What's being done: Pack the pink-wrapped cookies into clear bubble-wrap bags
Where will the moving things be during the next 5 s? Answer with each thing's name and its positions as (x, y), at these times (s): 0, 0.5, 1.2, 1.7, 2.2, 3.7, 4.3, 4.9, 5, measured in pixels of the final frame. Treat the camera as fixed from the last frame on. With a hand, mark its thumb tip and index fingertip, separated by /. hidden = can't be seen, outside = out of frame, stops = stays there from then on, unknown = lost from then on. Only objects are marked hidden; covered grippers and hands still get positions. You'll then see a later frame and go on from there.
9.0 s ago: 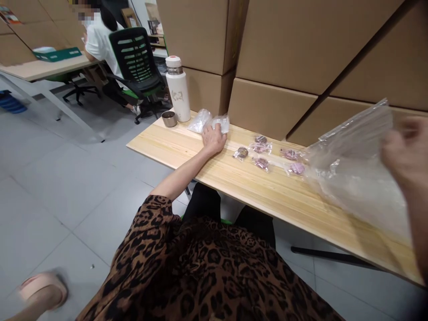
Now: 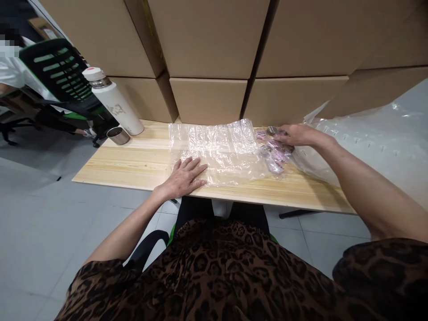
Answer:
clear crinkled bubble-wrap bag: (217, 153) (217, 153) (217, 153) (210, 158) (207, 161) (201, 150) (203, 146) (208, 142) (207, 144)
pink-wrapped cookie: (261, 136) (261, 136) (247, 125) (231, 112) (200, 144) (202, 142) (199, 150) (205, 149) (204, 148)

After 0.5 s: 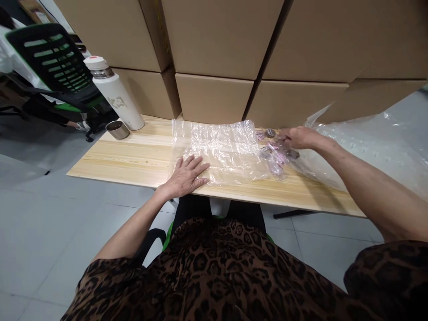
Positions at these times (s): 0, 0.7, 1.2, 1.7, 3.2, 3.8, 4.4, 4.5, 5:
clear crinkled bubble-wrap bag: (217, 152) (217, 152) (215, 156) (211, 159) (205, 148) (207, 145) (213, 140) (212, 142) (213, 149)
pink-wrapped cookie: (260, 136) (251, 124) (240, 112) (203, 143) (207, 140) (204, 148) (210, 147) (208, 147) (212, 146)

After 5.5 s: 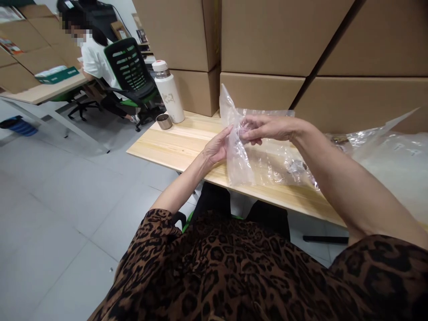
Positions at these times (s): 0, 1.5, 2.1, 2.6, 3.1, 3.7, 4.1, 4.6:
clear crinkled bubble-wrap bag: (254, 150) (260, 149) (255, 149) (247, 143) (246, 132) (256, 141) (244, 132) (247, 127)
pink-wrapped cookie: (243, 130) (243, 146) (250, 145) hidden hidden (262, 142) (243, 128) (247, 131)
left hand: (234, 124)/(245, 124) (235, 122)/(248, 131) (250, 137)/(251, 134) (233, 132)/(236, 130) (234, 131)/(231, 127) (255, 135)/(255, 131) (242, 122)/(240, 119) (247, 110)/(252, 114)
right hand: (236, 142)/(241, 132) (236, 162)/(238, 134) (249, 151)/(252, 134) (251, 160)/(259, 136) (249, 162)/(244, 137) (256, 154)/(250, 139) (259, 161)/(261, 160) (252, 164)/(248, 156)

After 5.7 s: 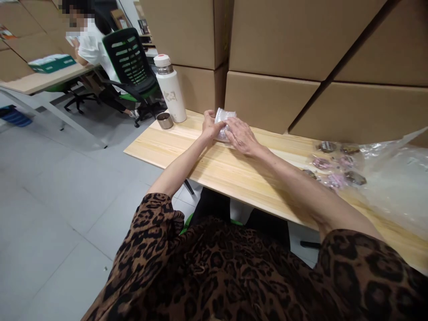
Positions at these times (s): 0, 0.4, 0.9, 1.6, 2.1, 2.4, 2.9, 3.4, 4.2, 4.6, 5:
clear crinkled bubble-wrap bag: (225, 123) (224, 129) (224, 132) (218, 120) (219, 123) (224, 119) (227, 124) (227, 124) (227, 124) (227, 124) (204, 136)
clear flat bubble-wrap bag with printed marks: hidden hidden hidden hidden outside outside outside (257, 166) (242, 174) (241, 177) (227, 169)
right hand: (225, 132)/(224, 121) (221, 134)/(221, 126) (228, 133)/(227, 127) (354, 153)/(396, 146) (382, 191)/(390, 189) unknown

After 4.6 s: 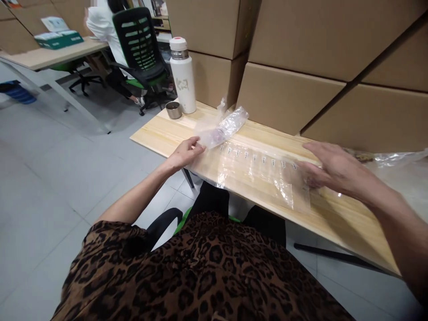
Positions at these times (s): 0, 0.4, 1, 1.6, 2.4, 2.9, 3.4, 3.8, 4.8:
clear crinkled bubble-wrap bag: (226, 128) (218, 129) (236, 114) (229, 120) (227, 121) (226, 106) (231, 103) (230, 100) hidden
clear flat bubble-wrap bag with printed marks: (251, 174) (238, 164) stops
left hand: (206, 147)/(200, 138) (214, 142)/(209, 133) (225, 123)/(229, 116) (234, 132)/(232, 120) (227, 115)/(223, 119) (219, 102)/(222, 100) (229, 99)/(232, 96) (236, 103)/(222, 93) (248, 106)/(242, 95)
right hand: (294, 165)/(292, 148) (219, 141)/(211, 108) (233, 117)/(238, 119) (233, 119)/(233, 118) (232, 120)/(228, 123) (225, 125)/(224, 109) (231, 128)/(230, 114) (302, 154)/(304, 137) (318, 187)/(314, 170)

